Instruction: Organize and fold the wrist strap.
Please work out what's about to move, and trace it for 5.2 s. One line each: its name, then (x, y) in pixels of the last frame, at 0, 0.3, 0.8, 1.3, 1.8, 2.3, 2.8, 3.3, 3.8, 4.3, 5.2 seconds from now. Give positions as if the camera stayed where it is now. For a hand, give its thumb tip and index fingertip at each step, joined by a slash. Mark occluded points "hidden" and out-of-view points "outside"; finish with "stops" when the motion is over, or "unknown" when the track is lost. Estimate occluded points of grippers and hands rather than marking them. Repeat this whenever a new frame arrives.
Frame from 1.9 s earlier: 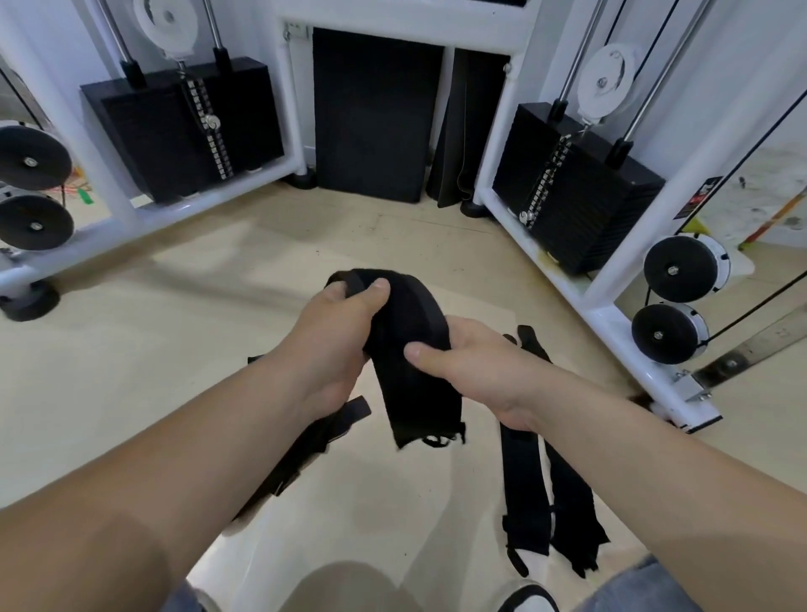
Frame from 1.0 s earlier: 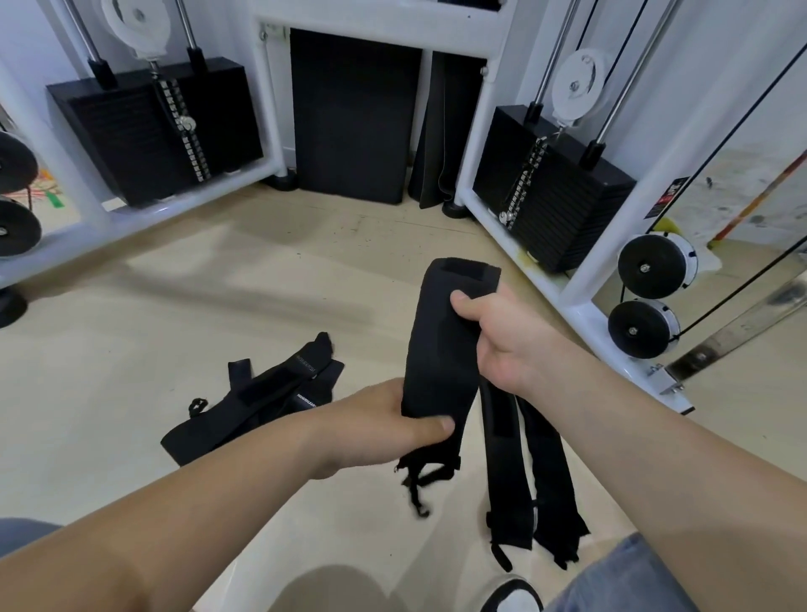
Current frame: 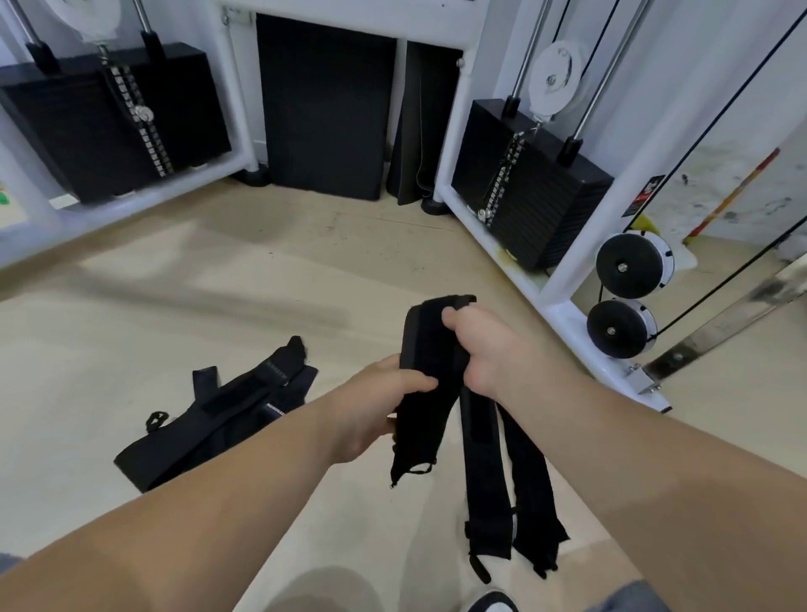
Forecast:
black XUEYING wrist strap: (429, 372) (424, 396) (433, 381) (424, 398) (434, 413) (420, 397) stops
black BOKEERSI wrist strap: (214, 410) (214, 410) (214, 410) (214, 410) (214, 410) (214, 410) (214, 410) (214, 410) (233, 398) (239, 406) (312, 418)
black wrist strap with white and yellow logo: (240, 432) (240, 432) (240, 432) (240, 432) (240, 432) (240, 432) (207, 395) (238, 401) (231, 411) (227, 402) (213, 450)
left hand: (429, 385)/(445, 371) (421, 388)/(420, 387) (429, 410)/(435, 408) (408, 452)/(413, 440) (428, 489)/(407, 459) (372, 489)/(372, 474) (232, 435)/(236, 426) (277, 461)/(268, 454) (223, 407)/(208, 396) (225, 385)/(221, 387) (311, 376)/(332, 381)
right hand: (437, 316)/(438, 315) (435, 344)/(435, 337) (440, 343)/(431, 327) (427, 434)/(433, 445) (443, 461)/(462, 453) (402, 460)/(407, 462) (271, 425)/(278, 430) (293, 420)/(297, 435) (280, 402)/(288, 415) (286, 376)/(289, 380) (335, 321)/(316, 344)

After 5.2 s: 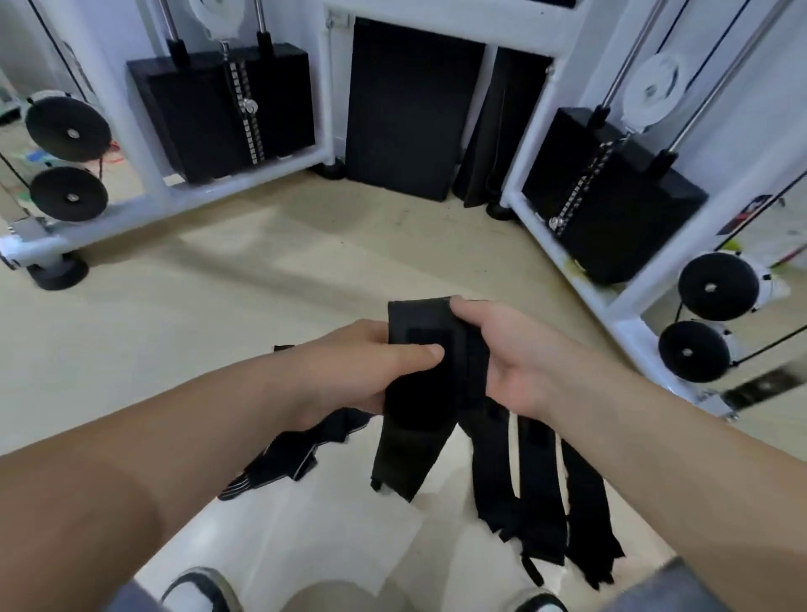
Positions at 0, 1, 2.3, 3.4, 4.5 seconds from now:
black BOKEERSI wrist strap: (416, 391) (412, 364) (424, 381) (463, 359) (470, 398)
black wrist strap with white and yellow logo: (469, 372) (454, 375) (451, 414) (455, 428) (484, 439)
left hand: (436, 348)/(449, 356) (414, 309)/(424, 297) (418, 322)/(416, 346) (469, 335)/(467, 342) (492, 348)/(497, 334)
right hand: (450, 303)/(425, 323) (464, 302)/(430, 305) (468, 318)/(439, 320) (537, 256)/(497, 264) (516, 294)/(489, 311)

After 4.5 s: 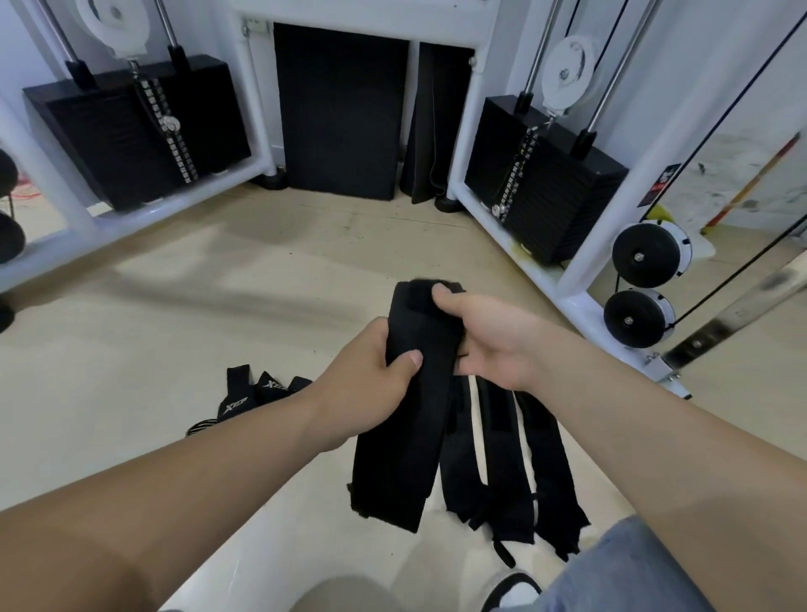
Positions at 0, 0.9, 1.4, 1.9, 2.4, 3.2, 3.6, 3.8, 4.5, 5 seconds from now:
black BOKEERSI wrist strap: (410, 397) (422, 377) (411, 371) (402, 400) (408, 407) stops
black wrist strap with white and yellow logo: (431, 435) (453, 400) (422, 363) (416, 349) (405, 345) (405, 345) (405, 345) (405, 345) (405, 345) hidden
black XTEP wrist strap: (236, 401) (236, 401) (236, 401) (236, 401) (236, 401) (238, 411) (251, 450) (254, 443) (231, 429) (238, 393)
black XTEP wrist strap: (272, 391) (272, 391) (272, 391) (272, 391) (272, 391) (272, 391) (281, 426) (285, 423) (266, 396) (297, 371)
left hand: (413, 348)/(419, 333) (410, 375)/(413, 375) (415, 395)/(420, 395) (391, 465)/(402, 431) (359, 455)/(361, 444) (276, 423)/(269, 430) (273, 441)/(250, 460) (278, 438)/(246, 451) (227, 411)/(236, 401) (269, 339)/(268, 334)
right hand: (435, 291)/(415, 310) (421, 311)/(418, 319) (428, 351)/(432, 339) (406, 451)/(417, 455) (389, 421)/(394, 430) (306, 424)/(311, 437) (293, 429)/(309, 424) (289, 427)/(305, 425) (281, 373)/(282, 368) (278, 326)/(278, 331)

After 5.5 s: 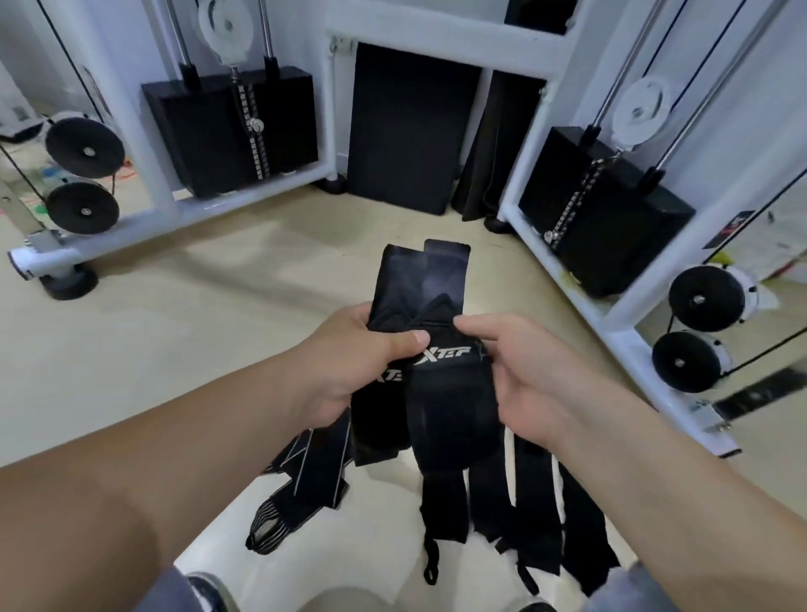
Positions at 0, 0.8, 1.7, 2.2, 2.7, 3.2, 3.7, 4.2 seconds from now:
black XTEP wrist strap: (382, 385) (378, 382) (429, 368) (423, 351) (419, 364) (432, 363) (443, 349) (436, 337)
black XTEP wrist strap: (450, 379) (460, 342) (453, 240) (437, 386) (433, 393) (434, 398) (449, 385) (440, 378)
left hand: (428, 345)/(431, 330) (388, 349)/(399, 337) (423, 310)/(422, 324) (409, 294)/(401, 294) (409, 290)/(396, 284) (419, 295)/(439, 300) (427, 291)/(432, 310) (422, 267)/(443, 277)
right hand: (445, 333)/(429, 336) (463, 290)/(462, 288) (452, 290)/(427, 288) (449, 295)/(423, 293) (451, 293)/(417, 294) (453, 288)/(429, 293) (462, 260)/(429, 284) (458, 262)/(434, 283)

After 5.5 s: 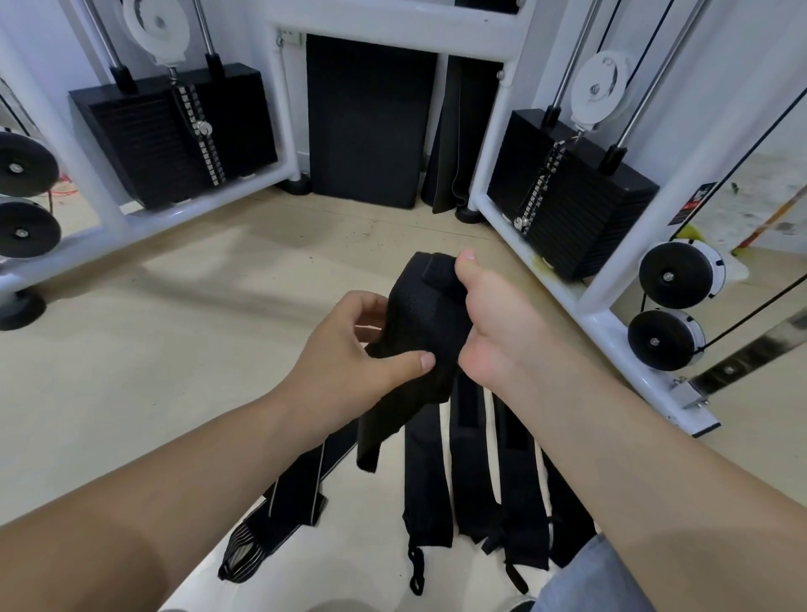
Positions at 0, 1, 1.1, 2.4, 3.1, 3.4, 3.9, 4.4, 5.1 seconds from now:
black XTEP wrist strap: (416, 341) (435, 334) (417, 345) (384, 410) (363, 360) (369, 371) (365, 383) (341, 383) (341, 383)
black XTEP wrist strap: (422, 379) (439, 365) (422, 376) (406, 435) (379, 395) (383, 405) (378, 411) hidden hidden
pair of black wrist straps with striped loops: (296, 492) (296, 492) (296, 492) (296, 492) (296, 492) (296, 492) (296, 492) (292, 422) (276, 438)
left hand: (431, 359)/(397, 313) (413, 285)/(423, 308) (370, 258)/(413, 311) (403, 451)/(404, 443) (374, 427)/(377, 427) (383, 422)/(375, 414) (368, 458)/(370, 439) (291, 462)/(286, 451) (305, 458)/(268, 451)
right hand: (460, 257)/(444, 281) (441, 259)/(428, 282) (416, 274)/(406, 284) (404, 317)/(406, 319) (384, 341)/(379, 319) (389, 372)/(398, 383) (382, 420)/(387, 429) (339, 462)/(328, 464) (313, 447)/(319, 464)

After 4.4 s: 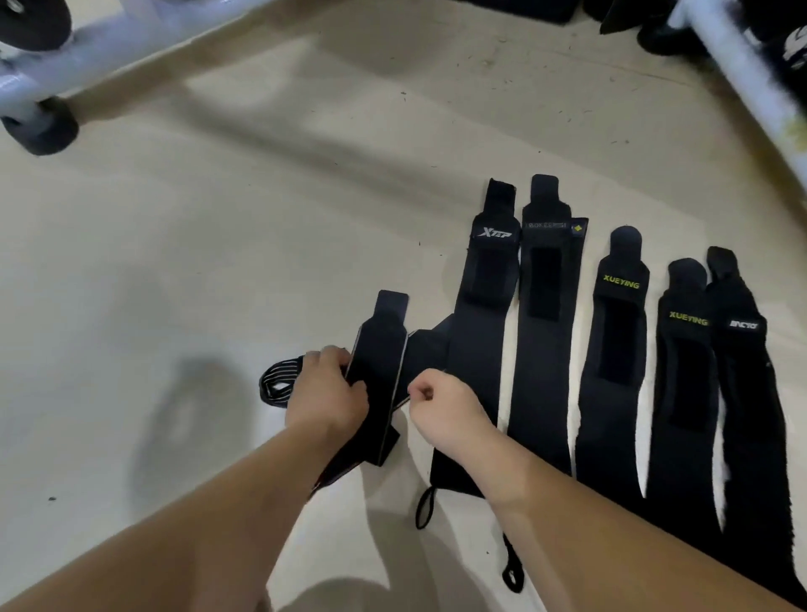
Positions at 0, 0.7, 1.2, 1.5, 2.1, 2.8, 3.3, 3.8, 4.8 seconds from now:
pair of black wrist straps with striped loops: (369, 385) (382, 439) (430, 398) (529, 349) outside outside outside outside outside
left hand: (358, 385)/(352, 367) (377, 384)/(330, 360) (443, 326)/(440, 332) (617, 303)/(613, 324) unknown
right hand: (423, 400)/(407, 399) (388, 370)/(393, 389) (482, 316)/(466, 329) (688, 249)/(625, 279) unknown

